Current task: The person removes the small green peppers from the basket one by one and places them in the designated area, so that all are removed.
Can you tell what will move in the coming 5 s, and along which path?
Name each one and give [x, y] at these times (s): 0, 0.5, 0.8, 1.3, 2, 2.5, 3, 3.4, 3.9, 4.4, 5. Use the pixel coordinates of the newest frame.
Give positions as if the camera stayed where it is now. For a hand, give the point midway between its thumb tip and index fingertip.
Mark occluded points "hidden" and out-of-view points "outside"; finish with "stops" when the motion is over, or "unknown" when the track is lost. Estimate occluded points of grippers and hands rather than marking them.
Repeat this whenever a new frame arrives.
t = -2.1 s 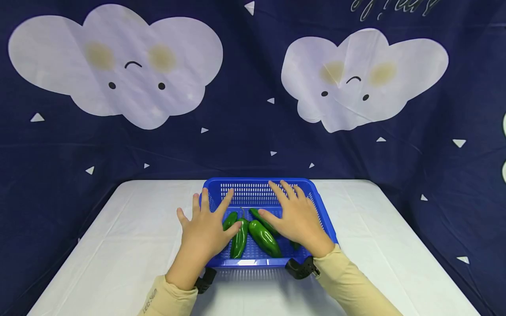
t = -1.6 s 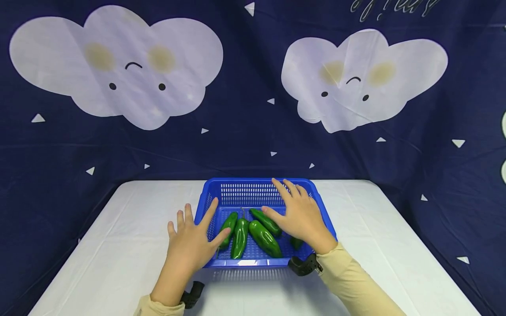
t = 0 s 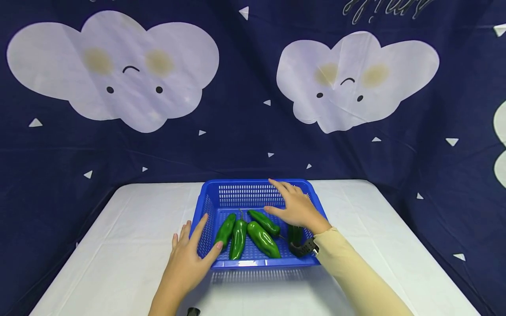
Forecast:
right hand: [267, 194] [261, 204] [261, 210] [260, 216] [253, 221] [245, 224] [246, 226] [249, 231] stops

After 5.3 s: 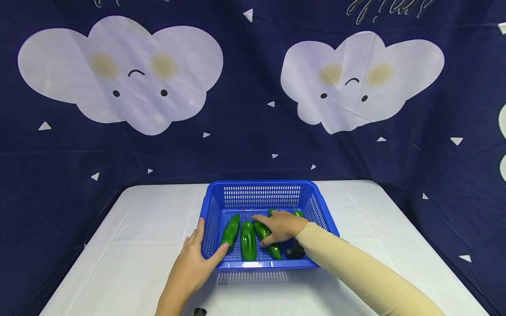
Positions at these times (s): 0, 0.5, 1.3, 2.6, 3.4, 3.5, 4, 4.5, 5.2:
plump green pepper: [267, 240] [267, 239] [266, 239] [265, 232] [264, 227] [265, 225] [266, 223] stops
right hand: [255, 232] [255, 234] [257, 240] [257, 229] [254, 223] [253, 223] [255, 218] stops

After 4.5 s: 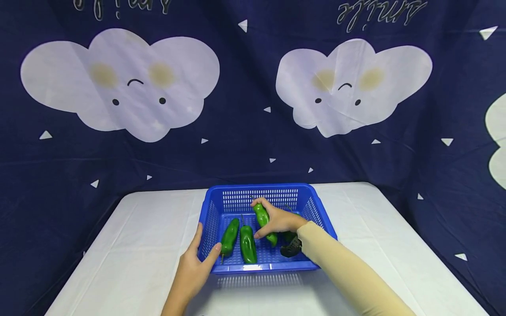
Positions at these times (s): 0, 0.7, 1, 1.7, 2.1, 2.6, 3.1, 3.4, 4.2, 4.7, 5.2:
plump green pepper: [266, 225] [266, 225] [266, 224] [267, 223] [267, 220] [269, 210] [275, 208] [289, 207] [349, 208] [367, 218] [366, 226]
right hand: [254, 222] [255, 221] [255, 221] [255, 220] [255, 216] [256, 207] [262, 203] [276, 202] [337, 199] [353, 211] [349, 221]

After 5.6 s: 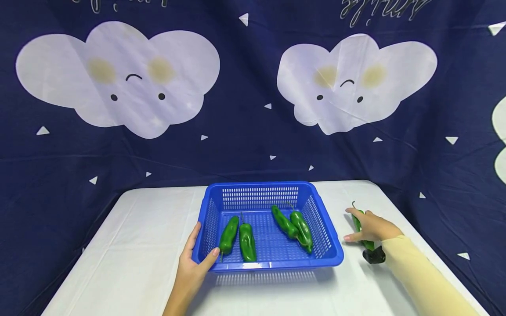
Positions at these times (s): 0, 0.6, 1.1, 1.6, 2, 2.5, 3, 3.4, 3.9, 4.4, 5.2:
right hand: [347, 226] [345, 225] [345, 209] [334, 190] [309, 187] [284, 192] [255, 200] [246, 203] [238, 216] [237, 229] [232, 237]

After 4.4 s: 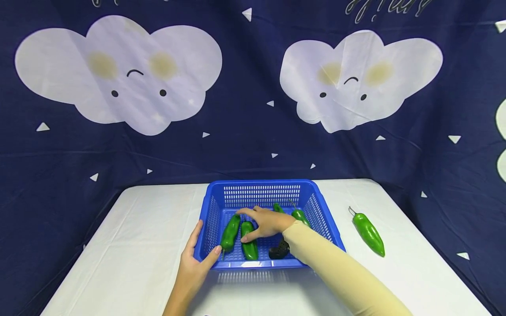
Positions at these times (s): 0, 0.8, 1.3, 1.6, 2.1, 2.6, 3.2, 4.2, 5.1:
long green pepper: [249, 241] [250, 242] [255, 239] [258, 236] [263, 232] [264, 232] [266, 232] [267, 232] [268, 225]
tapered green pepper: [230, 233] [230, 233] [233, 228] [235, 223] [239, 219] stops
slender green pepper: [281, 212] [281, 212] [281, 212] [281, 212] [288, 211] [291, 211] [297, 220] stops
right hand: [239, 227] [233, 235] [239, 230] [243, 225] [250, 220] [252, 219] [255, 225] [256, 228] [258, 222]

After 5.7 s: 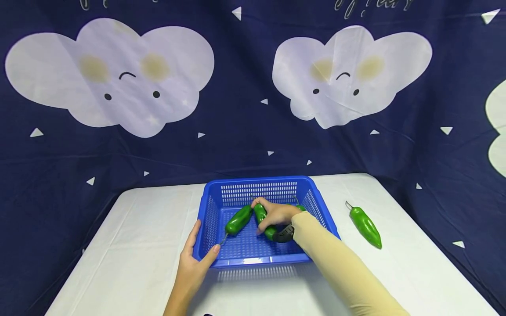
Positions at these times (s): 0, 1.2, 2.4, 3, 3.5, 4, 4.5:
long green pepper: [266, 222] [265, 222] [278, 193] [313, 193] [337, 193] [346, 196] [344, 212]
right hand: [255, 222] [254, 222] [265, 190] [300, 188] [325, 186] [333, 190] [334, 207]

